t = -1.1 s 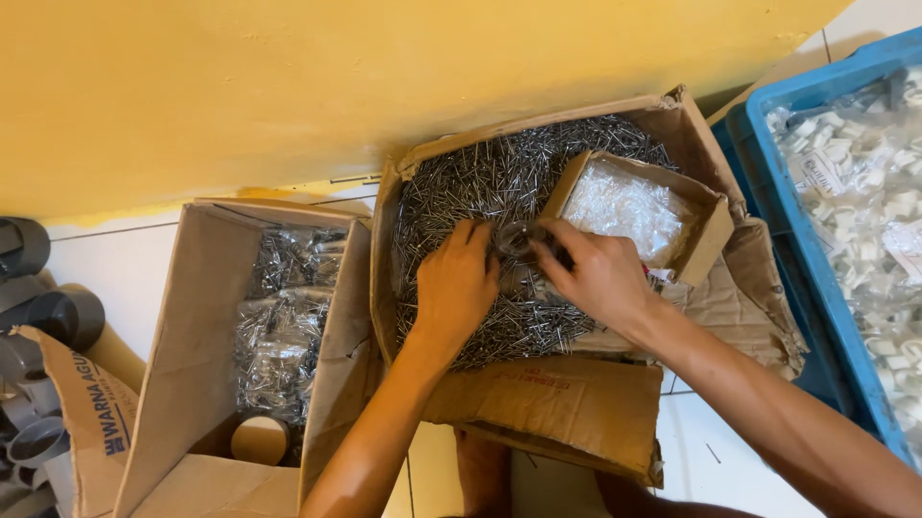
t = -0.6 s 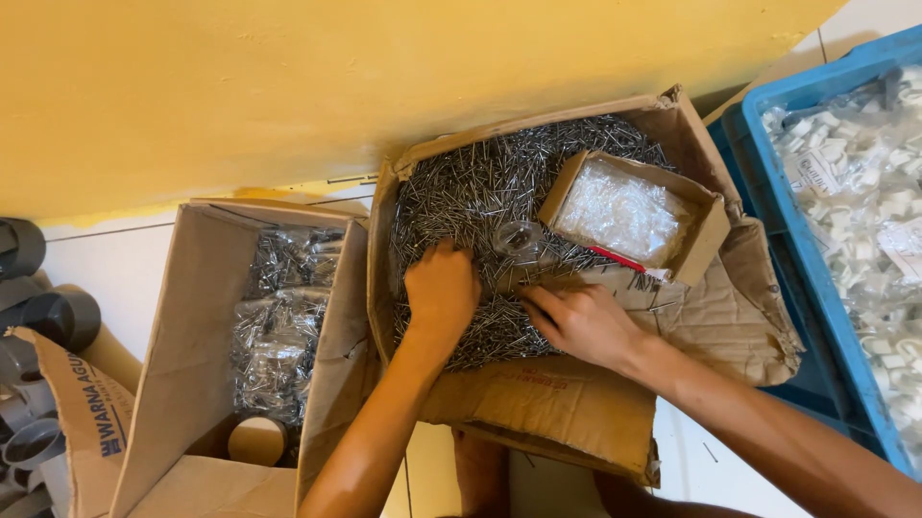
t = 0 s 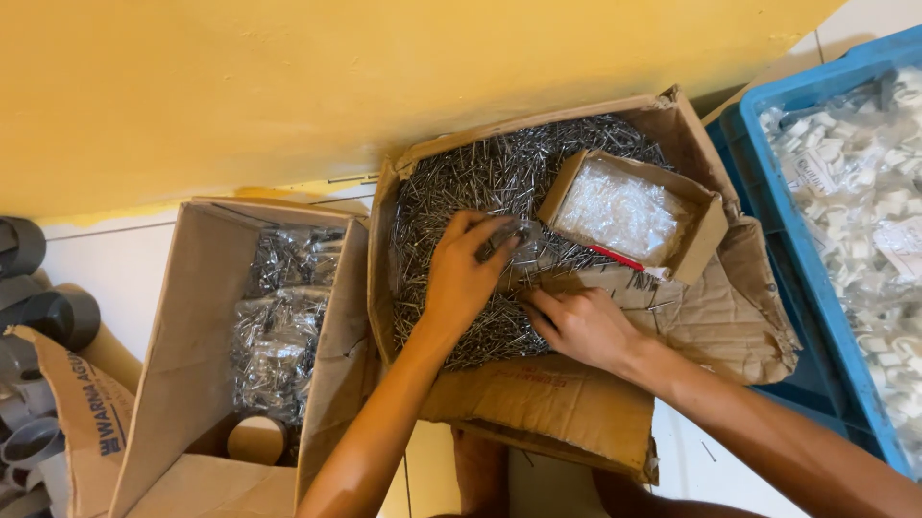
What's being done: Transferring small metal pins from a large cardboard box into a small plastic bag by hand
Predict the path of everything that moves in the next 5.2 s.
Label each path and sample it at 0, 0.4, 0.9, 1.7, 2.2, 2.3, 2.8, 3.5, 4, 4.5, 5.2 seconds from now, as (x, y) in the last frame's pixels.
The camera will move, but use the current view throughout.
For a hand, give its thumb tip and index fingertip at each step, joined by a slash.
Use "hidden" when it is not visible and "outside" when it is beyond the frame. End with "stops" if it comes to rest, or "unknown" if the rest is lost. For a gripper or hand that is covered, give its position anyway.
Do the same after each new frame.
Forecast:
small clear plastic bag of pins: (524, 253) (524, 253) (524, 253) (524, 253) (512, 254) (514, 257) (522, 266) (538, 266) (534, 265) (532, 260) (522, 263)
left hand: (513, 240)/(512, 221) (467, 263)/(461, 243) (450, 279)/(452, 261) (510, 247)/(516, 232) (493, 235)/(501, 235) (493, 232)/(501, 236) (506, 238)/(512, 237) (524, 263)/(517, 252) (514, 261)/(506, 246) (522, 255)/(516, 231) (502, 258)/(500, 214)
right hand: (526, 313)/(527, 302) (539, 338)/(533, 324) (549, 252)/(547, 237) (553, 252)/(551, 235) (540, 250)/(525, 240) (543, 244)/(529, 243) (528, 248)/(534, 258) (546, 263)/(542, 258) (543, 258)/(554, 235) (544, 268)/(540, 228) (556, 261)/(554, 261)

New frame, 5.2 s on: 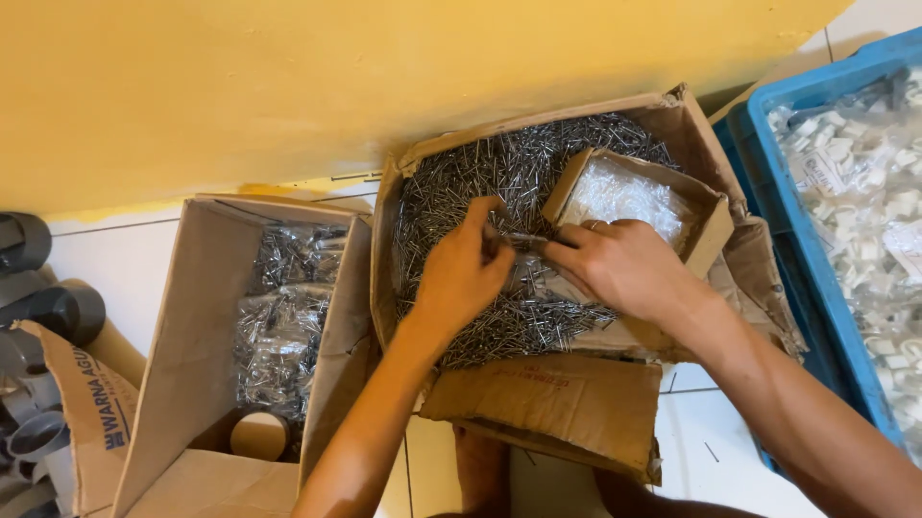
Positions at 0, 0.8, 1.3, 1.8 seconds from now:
left hand: (508, 257)/(507, 212) (522, 254)/(521, 235) (525, 246)/(522, 223) (525, 249)/(522, 251)
right hand: (562, 260)/(560, 260) (569, 258)/(564, 228) (559, 259)/(558, 250) (561, 247)/(565, 240)

